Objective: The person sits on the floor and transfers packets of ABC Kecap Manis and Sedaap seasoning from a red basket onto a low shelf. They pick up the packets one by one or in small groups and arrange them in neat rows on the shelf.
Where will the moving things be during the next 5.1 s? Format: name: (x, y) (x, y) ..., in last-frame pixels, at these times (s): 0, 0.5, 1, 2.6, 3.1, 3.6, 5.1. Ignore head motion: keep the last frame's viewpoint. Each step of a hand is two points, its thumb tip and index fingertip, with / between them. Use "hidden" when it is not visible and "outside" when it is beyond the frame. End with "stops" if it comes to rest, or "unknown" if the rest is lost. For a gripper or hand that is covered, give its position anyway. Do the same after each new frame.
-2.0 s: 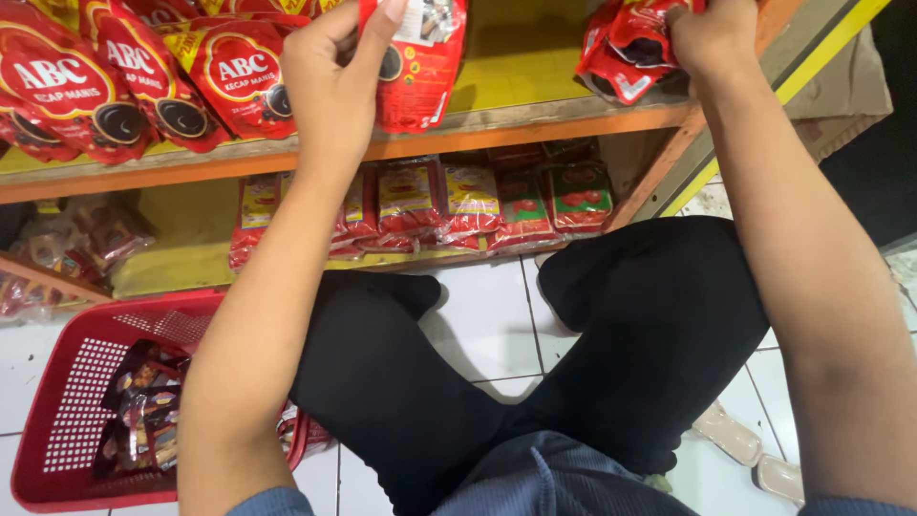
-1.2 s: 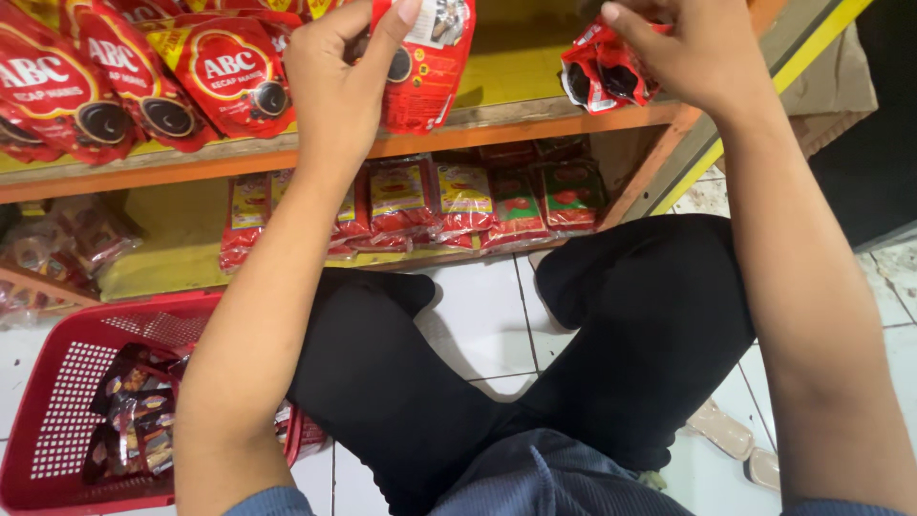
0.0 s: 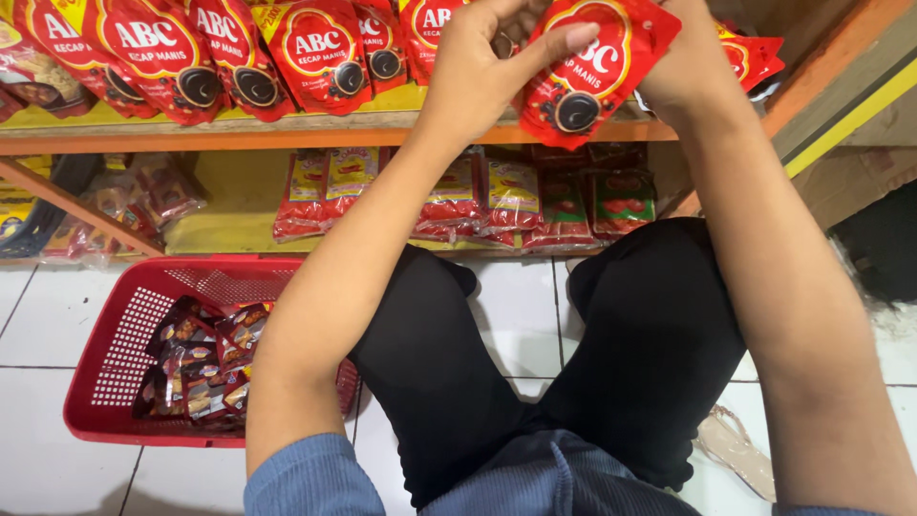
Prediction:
red ABC Kecap Manis pouch: (595, 69) (522, 43) (486, 40) (520, 14) (520, 14) hidden hidden
red ABC Kecap Manis pouch: (745, 60) (745, 60) (745, 60) (690, 91) (582, 41) (543, 54) (536, 53)
left hand: (583, 37)/(573, 28) outside (367, 11)/(382, 7) (574, 62)/(568, 60) outside/(564, 24) (536, 13)/(534, 10) (509, 0)/(497, 11)
right hand: (586, 29)/(585, 12) (578, 6)/(564, 14) outside/(535, 9) (658, 62)/(666, 49) (586, 39)/(600, 51) (647, 0)/(644, 22) (576, 13)/(584, 9)

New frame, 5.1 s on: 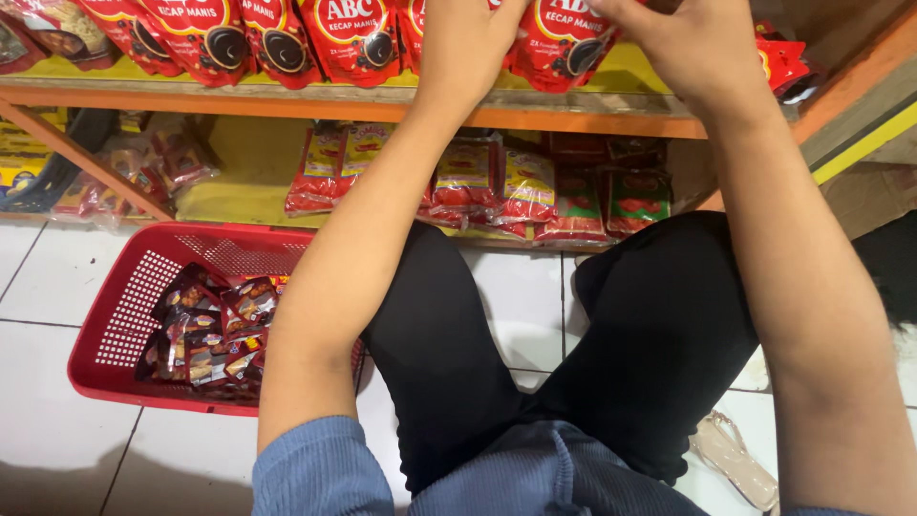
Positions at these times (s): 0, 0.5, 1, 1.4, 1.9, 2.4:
red ABC Kecap Manis pouch: (566, 36) (557, 30) (536, 38) (555, 32) stops
red ABC Kecap Manis pouch: (781, 64) (781, 64) (781, 64) (781, 64) (721, 55) hidden
left hand: outside outside outside/(490, 8) outside outside outside/(565, 6)
right hand: outside outside/(591, 12) (552, 18)/(551, 26) (612, 29)/(628, 24) (712, 75)/(728, 55) unknown

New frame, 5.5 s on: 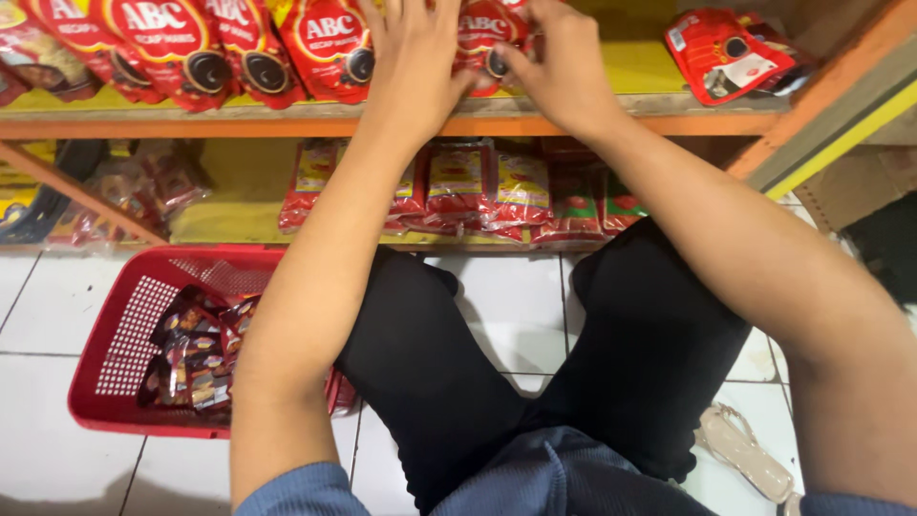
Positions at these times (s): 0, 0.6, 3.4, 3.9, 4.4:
red ABC Kecap Manis pouch: (724, 57) (694, 37) (564, 41) (553, 40) (533, 45)
right hand: (497, 48)/(513, 19) (659, 125)/(654, 20) outside/(614, 18) outside/(586, 14) (550, 5)/(544, 25)

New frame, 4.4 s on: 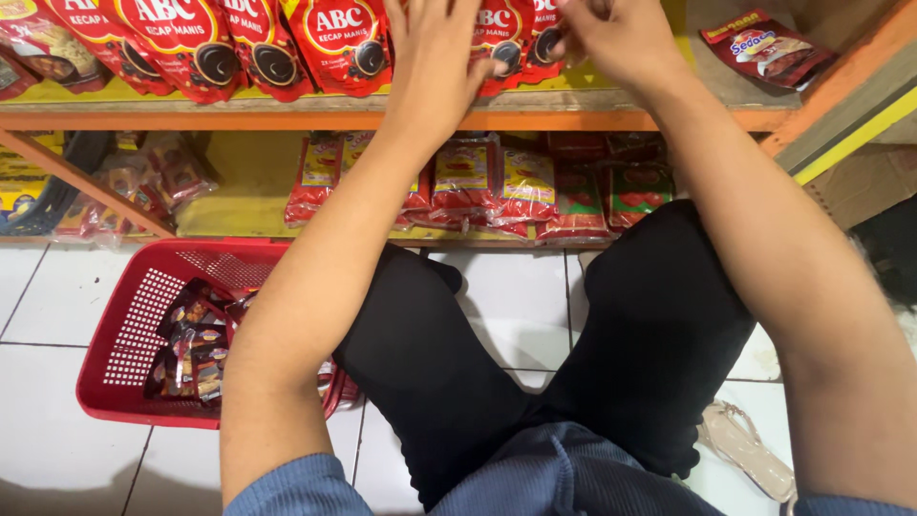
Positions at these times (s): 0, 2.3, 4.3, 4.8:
dark red Sedaap pouch: (767, 50) (767, 50) (564, 20) (594, 46)
left hand: (502, 66)/outside outside outside/(518, 13) outside
right hand: outside/(555, 16) (563, 34)/(576, 9) (541, 36)/outside outside/(621, 11)

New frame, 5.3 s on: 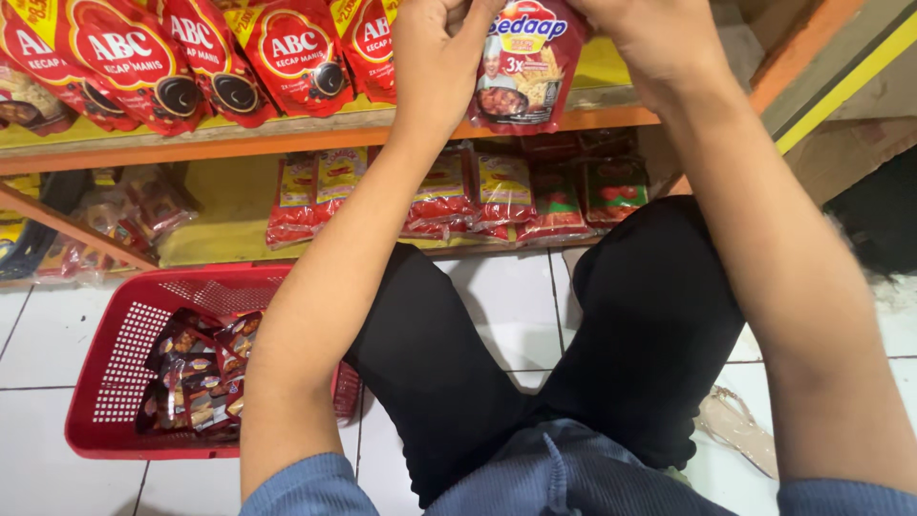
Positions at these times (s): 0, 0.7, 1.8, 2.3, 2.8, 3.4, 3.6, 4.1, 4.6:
dark red Sedaap pouch: (524, 60) hidden hidden (557, 26) stops
left hand: outside/(497, 14) outside/(467, 12) (494, 3)/outside (495, 0)/outside (417, 45)/(414, 57) (214, 205)/(210, 213) (263, 238)/(261, 249) (307, 300)/(308, 274) (317, 329)/(313, 291)

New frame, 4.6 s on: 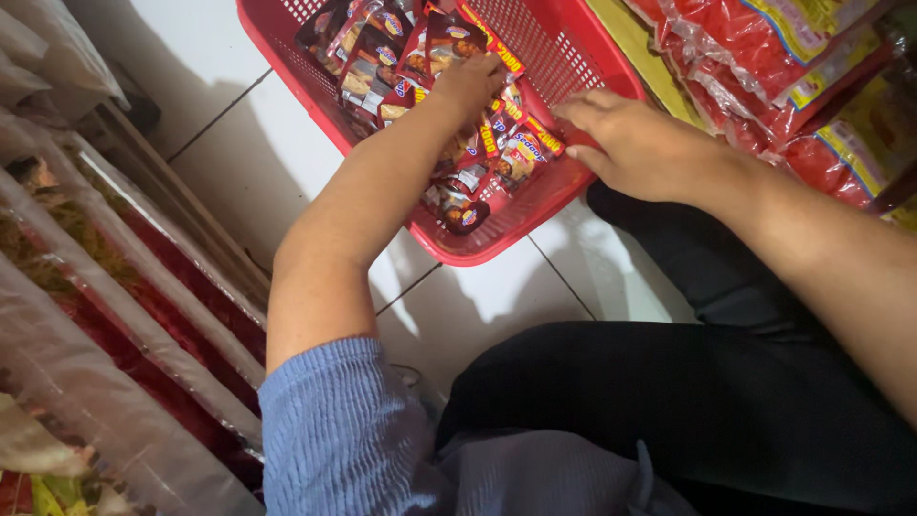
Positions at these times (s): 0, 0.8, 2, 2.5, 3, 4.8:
dark red Sedaap pouch: hidden hidden (514, 122) outside hidden outside
bunch of Sedaap pouches: hidden hidden (557, 127) outside outside outside
left hand: (472, 122)/(502, 78) (479, 120)/(502, 98) (520, 92)/(544, 62) outside unknown
right hand: (572, 154)/(558, 107) (568, 166)/(566, 142) (601, 150)/(604, 97) outside unknown

